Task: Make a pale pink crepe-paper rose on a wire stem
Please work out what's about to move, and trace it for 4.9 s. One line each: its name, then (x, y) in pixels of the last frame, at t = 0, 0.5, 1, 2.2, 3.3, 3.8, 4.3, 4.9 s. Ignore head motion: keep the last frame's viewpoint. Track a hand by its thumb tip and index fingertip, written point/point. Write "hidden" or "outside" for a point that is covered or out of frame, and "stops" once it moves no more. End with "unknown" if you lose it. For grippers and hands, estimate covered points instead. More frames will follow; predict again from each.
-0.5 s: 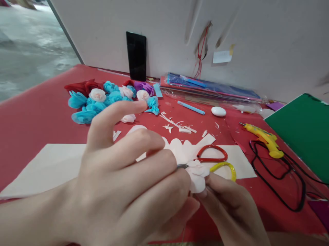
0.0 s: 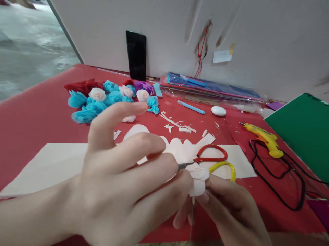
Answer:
pale pink paper rose on a wire stem: (197, 179) (197, 180) (195, 186) (191, 182) (192, 187) (191, 187) (193, 184) (193, 177)
left hand: (179, 178)/(176, 185) (170, 173)/(168, 192) (175, 174)/(172, 186) (173, 169)/(179, 166) (181, 182)/(179, 175) (176, 189)/(180, 173) (178, 183)/(178, 181) (174, 177)/(177, 181)
right hand: (195, 192)/(178, 211) (190, 193)/(176, 210) (188, 199)/(174, 209) (183, 195)/(196, 217) (181, 201)/(188, 222) (180, 200)/(188, 216) (187, 198)/(191, 219) (186, 188)/(199, 205)

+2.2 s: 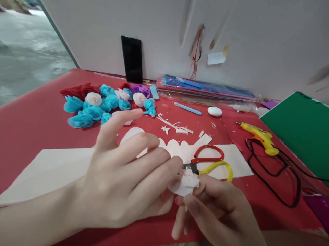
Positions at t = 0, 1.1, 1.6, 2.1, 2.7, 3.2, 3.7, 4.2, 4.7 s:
pale pink paper rose on a wire stem: (185, 182) (186, 187) (186, 188) (187, 185) (188, 178) (188, 172) (187, 172) (185, 171) (184, 174)
left hand: (167, 170)/(174, 167) (175, 183)/(173, 176) (170, 190)/(175, 174) (173, 184)/(173, 182) (168, 178)/(171, 183) (166, 167)/(170, 174) (163, 184)/(177, 180) unknown
right hand: (177, 196)/(191, 217) (175, 202)/(183, 222) (175, 201)/(184, 217) (182, 199)/(186, 219) (181, 189)/(193, 206) (181, 185)/(193, 203) (182, 187)/(193, 201) (173, 191)/(189, 208) (171, 191)/(190, 208)

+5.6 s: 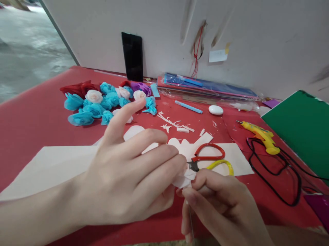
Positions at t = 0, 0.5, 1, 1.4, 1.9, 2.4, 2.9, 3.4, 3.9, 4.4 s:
pale pink paper rose on a wire stem: (185, 178) (185, 179) (187, 183) (186, 178) (185, 177) (184, 161) (183, 184) (183, 213) (186, 218) (187, 194)
left hand: (168, 165)/(174, 169) (166, 169)/(173, 172) (170, 178)/(172, 178) (169, 174)/(169, 179) (172, 174)/(166, 180) (165, 142)/(183, 147) (178, 177)/(168, 172) (180, 217)/(180, 212) (178, 234)/(176, 211) (196, 192)/(190, 190)
right hand: (180, 188)/(190, 210) (179, 188)/(187, 209) (171, 202)/(187, 215) (177, 200)/(191, 213) (178, 196)/(188, 210) (178, 165)/(185, 187) (177, 180)/(190, 209) (184, 201)/(199, 226) (189, 212)/(199, 226) (192, 199)/(205, 219)

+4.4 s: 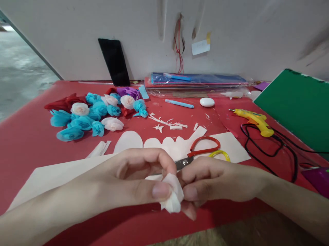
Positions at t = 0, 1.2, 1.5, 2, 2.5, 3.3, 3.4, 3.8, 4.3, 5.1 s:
pale pink paper rose on a wire stem: (171, 193) (159, 216) (160, 209) (158, 224) (157, 234) (159, 215) (159, 215) (159, 202) (170, 160) (166, 160)
left hand: (175, 190)/(173, 189) (163, 223)/(164, 216) (173, 203)/(168, 208) (171, 208)/(164, 210) (171, 219)/(173, 227) (171, 200)/(177, 221) (172, 209)/(177, 222) (164, 220)/(172, 219) unknown
right hand: (178, 197)/(191, 215) (179, 223)/(185, 224) (179, 212)/(191, 219) (173, 225)/(183, 240) (170, 236)/(177, 245) (170, 214)/(178, 224) (169, 214)/(177, 223) (170, 211)/(178, 223) (172, 167)/(190, 190) (167, 163)/(173, 196)

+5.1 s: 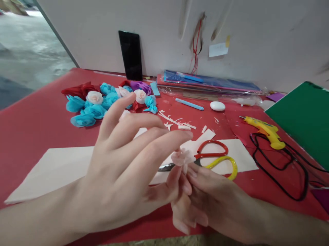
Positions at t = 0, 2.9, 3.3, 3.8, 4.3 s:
pale pink paper rose on a wire stem: (183, 158) hidden (187, 180) (185, 183) hidden
right hand: (182, 161)/(189, 195) (178, 206)/(187, 221) (175, 202)/(186, 210) (174, 214)/(171, 211) (176, 207)/(187, 210)

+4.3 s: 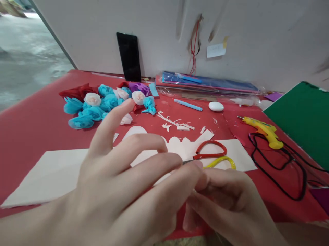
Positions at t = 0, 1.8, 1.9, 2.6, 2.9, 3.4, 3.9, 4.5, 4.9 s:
left hand: (168, 174)/(194, 172) (166, 205)/(176, 186) (165, 193)/(176, 175) (174, 181)/(175, 174) (176, 183)/(178, 179) (171, 182)/(178, 180) (172, 177)/(165, 185) (172, 177)/(171, 177) (175, 157)/(185, 140)
right hand: (173, 210)/(185, 213) (173, 176)/(188, 189) (174, 175)/(187, 186) (175, 180)/(186, 189) (174, 181)/(190, 194) (176, 183)/(188, 195) (176, 195)/(179, 204) (173, 189)/(180, 204) (181, 167)/(177, 194)

